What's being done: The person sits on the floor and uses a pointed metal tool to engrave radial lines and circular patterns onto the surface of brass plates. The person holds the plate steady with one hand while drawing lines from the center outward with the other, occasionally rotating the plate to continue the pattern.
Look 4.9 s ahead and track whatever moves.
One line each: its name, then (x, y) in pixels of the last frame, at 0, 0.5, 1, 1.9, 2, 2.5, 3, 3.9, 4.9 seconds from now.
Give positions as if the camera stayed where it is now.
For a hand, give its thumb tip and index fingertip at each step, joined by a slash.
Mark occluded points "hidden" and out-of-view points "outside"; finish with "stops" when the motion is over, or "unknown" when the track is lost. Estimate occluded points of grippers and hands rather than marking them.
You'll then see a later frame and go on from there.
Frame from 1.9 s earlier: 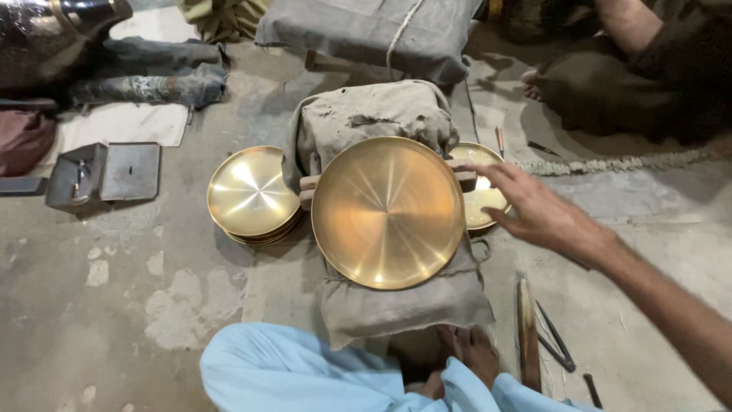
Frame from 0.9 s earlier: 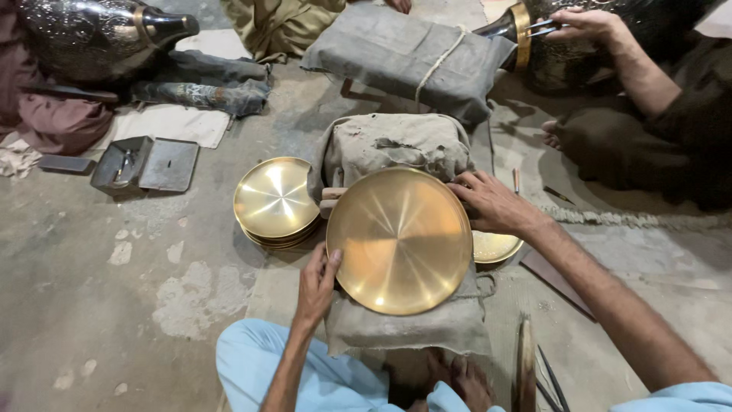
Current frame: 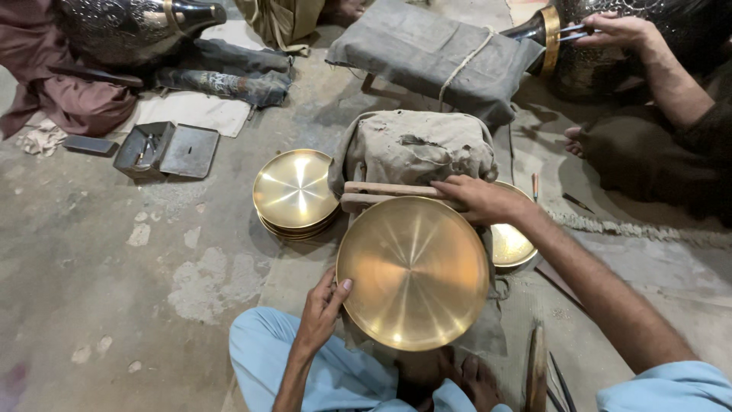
large brass plate: (412, 272) (418, 284) (422, 261) (421, 240) stops
wooden clamp with bolts: (412, 197) (411, 175) (430, 122) (422, 129) stops
black metal divider compass: (560, 388) (560, 388) (560, 388) (560, 388) (563, 386) (585, 379) (565, 266) (422, 218) (420, 221)
left hand: (357, 267)/(359, 247) (359, 270)/(367, 255) (368, 235)/(377, 231) (324, 269)/(324, 271) (330, 270)/(328, 269) (316, 276)/(313, 276) (311, 270)/(313, 261) (425, 236)/(424, 223) (425, 237)/(419, 228)
right hand: (424, 218)/(412, 178) (435, 204)/(413, 164) (426, 146)/(406, 99) (580, 381)/(588, 361) (560, 393)/(573, 372) (580, 383)/(582, 372) (592, 285)/(577, 271) (425, 216)/(414, 206) (428, 215)/(419, 204)

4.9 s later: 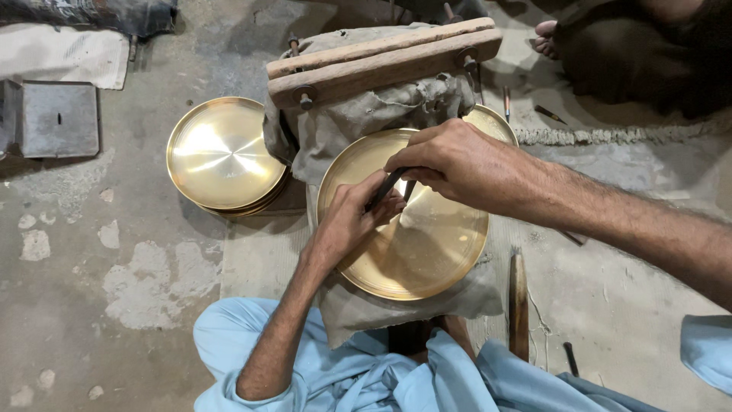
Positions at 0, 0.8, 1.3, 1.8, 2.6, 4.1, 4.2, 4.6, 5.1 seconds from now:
black metal divider compass: (395, 187) (395, 194) (399, 190) (417, 196) (419, 199) (378, 238) (366, 230) (384, 191) (395, 196)
left hand: (403, 202)/(393, 190) (393, 213)/(395, 196) (394, 205)/(393, 186) (395, 210)/(397, 192) (400, 211)/(407, 195) unknown
right hand: (406, 182)/(391, 168) (411, 193)/(395, 184) (417, 176)/(396, 172) (372, 182)/(368, 157) (428, 200)/(409, 186) (382, 245)/(394, 238) (375, 236)/(380, 229) (377, 200)/(372, 191) (398, 174)/(382, 178)

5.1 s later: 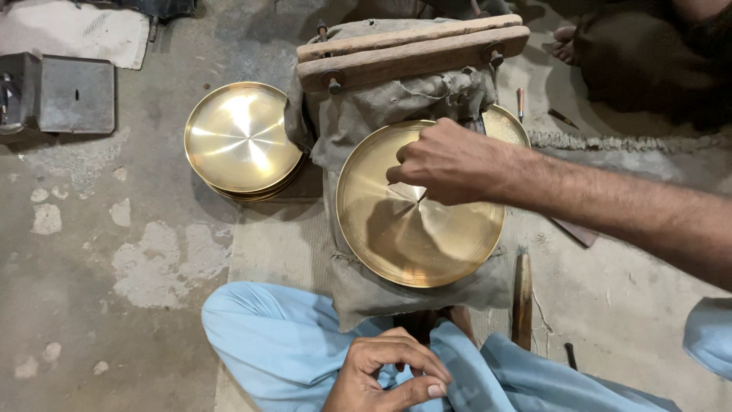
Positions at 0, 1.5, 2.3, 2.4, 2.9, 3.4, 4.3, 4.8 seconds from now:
large brass plate: (420, 203) (420, 203) (424, 198) (437, 189) (439, 284) (419, 288) (341, 281) (432, 284)
black metal divider compass: (412, 187) (409, 179) (584, 138) (623, 147) (647, 172) (629, 184) (604, 189) (615, 196)
left hand: (442, 390)/(439, 378) (398, 326)/(397, 319) (354, 173)/(348, 171) (356, 181)/(354, 167) (409, 315)/(421, 321) (373, 320)/(376, 327) (261, 284)/(252, 272) (354, 263)/(353, 254)
right hand: (415, 165)/(399, 169) (417, 168)/(411, 165) (575, 165)/(576, 132) (615, 167)/(616, 144) (639, 193)/(637, 160) (621, 206)/(623, 169) (595, 213)/(599, 179) (609, 220)/(612, 184)

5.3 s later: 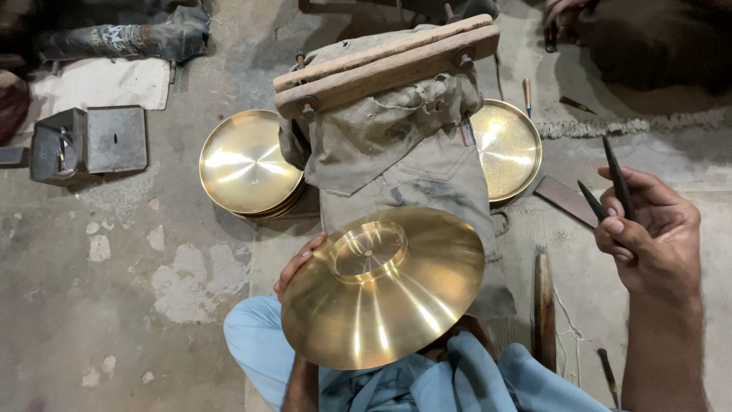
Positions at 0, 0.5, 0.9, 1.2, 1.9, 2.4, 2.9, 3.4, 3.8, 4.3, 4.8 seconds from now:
large brass plate: (382, 286) (399, 294) (406, 287) (435, 220) (416, 222) stops
black metal divider compass: (610, 191) (605, 193) (609, 195) (627, 199) (540, 188) (396, 175) (394, 169) (394, 166) (397, 172) (416, 170) (418, 165)
left hand: (350, 282)/(314, 250) (342, 270)/(319, 253) (335, 263)/(322, 248) (326, 216)/(324, 205) (332, 187)/(328, 185) (407, 185)/(405, 156) (409, 178)/(407, 145) (407, 177)/(405, 144) (406, 190)/(405, 156) (412, 177)/(413, 159) (411, 172)/(418, 146)
right hand: (605, 219)/(605, 182) (599, 219)/(599, 182) (605, 221)/(605, 184) (620, 224)/(620, 183) (539, 199)/(527, 163) (402, 169)/(384, 160) (399, 163)/(384, 155) (399, 162)/(382, 154) (392, 185)/(385, 171) (424, 160)/(407, 166) (426, 147)/(399, 153)

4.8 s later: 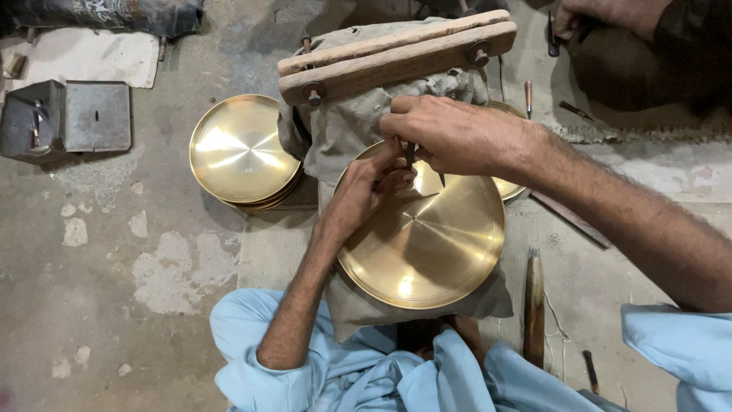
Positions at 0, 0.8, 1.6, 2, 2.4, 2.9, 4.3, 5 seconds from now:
black metal divider compass: (423, 160) (423, 151) (406, 181) (419, 192) (408, 200) (410, 204) (415, 169) (426, 170)
left hand: (416, 168)/(425, 141) (410, 152)/(426, 138) (406, 157)/(419, 168) (337, 177)/(324, 161) (346, 196)/(339, 179) stops
right hand: (433, 142)/(405, 147) (420, 142)/(390, 124) (338, 170)/(355, 148) (433, 189)/(427, 172) (425, 193)/(409, 189) (414, 196)/(401, 191) (421, 131)/(425, 143) (440, 146)/(445, 149)

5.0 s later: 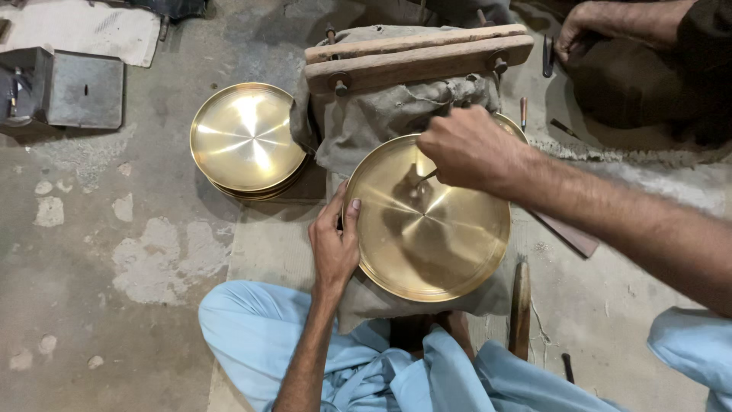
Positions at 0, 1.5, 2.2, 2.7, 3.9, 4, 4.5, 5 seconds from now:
black metal divider compass: (432, 171) (442, 162) (429, 178) (439, 171) (460, 219) stops
left hand: (358, 192)/(349, 173) (356, 198)/(347, 177) (356, 195)/(345, 173) (348, 205)/(342, 187) (422, 220)/(428, 202) stops
right hand: (448, 149)/(452, 152) (451, 140)/(444, 128) (422, 151)/(442, 139) (455, 164)/(426, 142) (461, 223)/(444, 208) (461, 224)/(446, 208) (460, 223)/(441, 207) (457, 220)/(435, 205)

